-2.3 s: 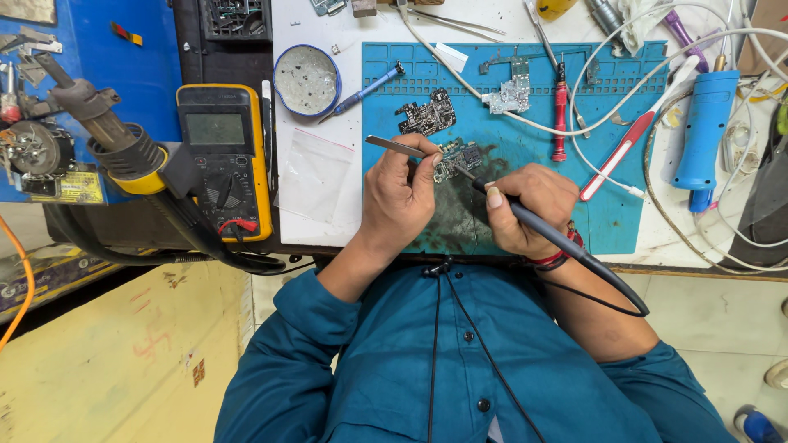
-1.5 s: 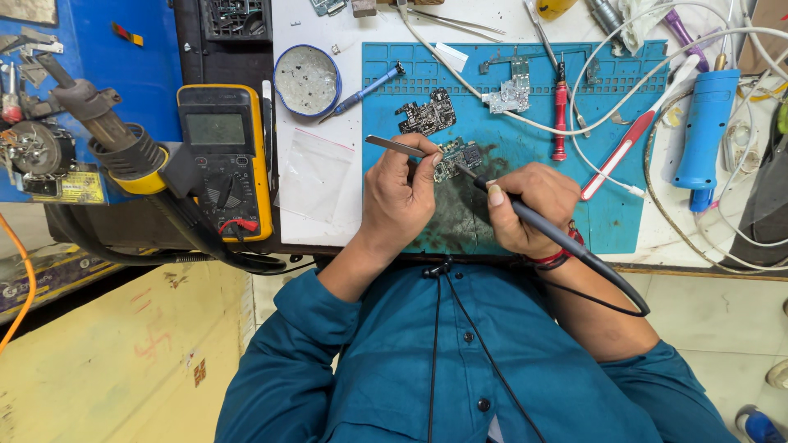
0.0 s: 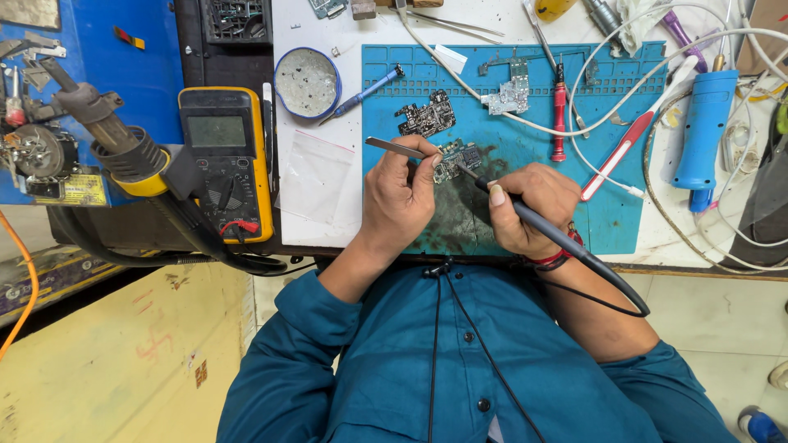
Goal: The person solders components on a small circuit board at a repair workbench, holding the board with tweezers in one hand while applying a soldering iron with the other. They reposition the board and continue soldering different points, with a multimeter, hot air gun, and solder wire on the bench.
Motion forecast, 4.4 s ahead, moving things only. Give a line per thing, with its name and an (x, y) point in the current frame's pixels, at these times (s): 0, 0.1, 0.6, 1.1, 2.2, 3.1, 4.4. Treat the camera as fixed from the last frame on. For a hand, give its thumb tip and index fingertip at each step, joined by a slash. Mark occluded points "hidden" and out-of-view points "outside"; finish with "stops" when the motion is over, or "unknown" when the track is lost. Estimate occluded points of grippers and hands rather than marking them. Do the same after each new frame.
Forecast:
metal tweezers: (404, 150) (405, 151) (406, 151) (404, 153) (406, 152) (401, 145) (259, 101)
dark grey soldering iron: (532, 218) (532, 217) (534, 218) (533, 218) (528, 214) (480, 182) (504, 198)
left hand: (435, 154)/(430, 150) (436, 154)/(431, 150) (438, 153)/(430, 149) (438, 155)/(433, 147) (439, 155)/(434, 149) (436, 149)/(428, 146) (295, 80)/(288, 76)
right hand: (494, 183)/(500, 188) (495, 182)/(501, 187) (497, 184)/(503, 189) (499, 181)/(505, 186) (493, 179)/(499, 185) (458, 171)/(461, 144) (471, 173)/(480, 145)

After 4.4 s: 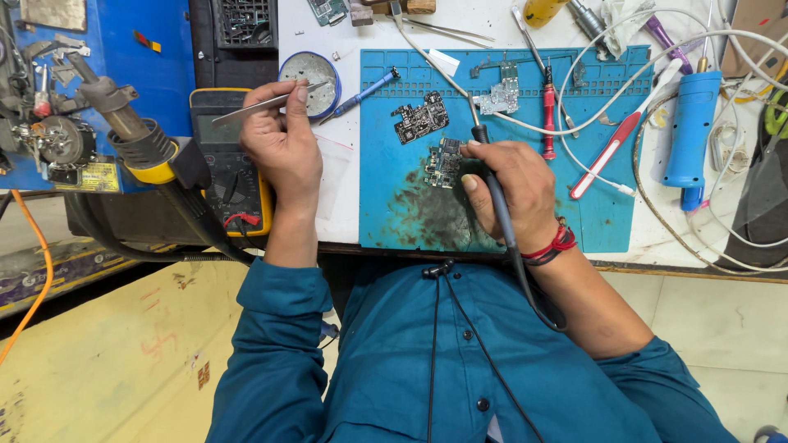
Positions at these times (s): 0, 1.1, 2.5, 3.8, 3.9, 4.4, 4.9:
metal tweezers: (266, 105) (356, 144) (394, 148) (374, 145) (373, 145) (386, 146) (399, 149)
dark grey soldering iron: (497, 197) (531, 197) (519, 212) (473, 174) (468, 172) (502, 194) (517, 228)
left hand: (300, 86)/(293, 82) (399, 143)/(393, 138) (427, 152)/(423, 152) (415, 145)/(408, 144) (415, 146)/(409, 145) (424, 148)/(418, 146) (434, 156)/(426, 156)
right hand: (465, 173)/(473, 146) (486, 173)/(494, 154) (480, 184)/(487, 185) (440, 184)/(457, 144) (439, 182)/(454, 140) (479, 177)/(487, 153) (481, 201)/(482, 197)

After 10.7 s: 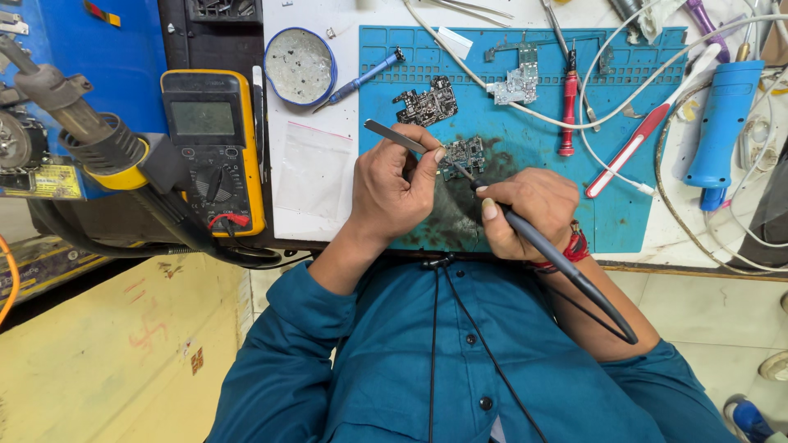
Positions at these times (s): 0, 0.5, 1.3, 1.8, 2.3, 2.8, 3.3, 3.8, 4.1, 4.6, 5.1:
dark grey soldering iron: (521, 226) (522, 226) (547, 217) (529, 226) stops
right hand: (487, 199)/(487, 194) (487, 198)/(489, 193) (502, 184)/(508, 176) (488, 198)/(495, 193) stops

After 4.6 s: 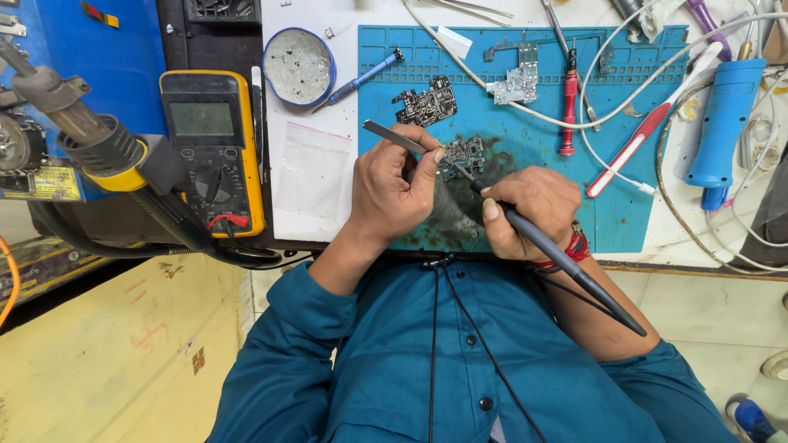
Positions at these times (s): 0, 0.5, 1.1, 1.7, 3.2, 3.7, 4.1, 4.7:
dark grey soldering iron: (524, 226) (524, 228) (524, 228) (523, 229) (528, 233) (528, 233) (528, 233) (499, 202)
right hand: (487, 197)/(494, 194) (486, 200)/(493, 195) (485, 200)/(493, 195) (485, 200)/(493, 195) (490, 204)/(496, 199) (490, 203)/(497, 199) (492, 205)/(496, 201) (482, 172)/(475, 155)

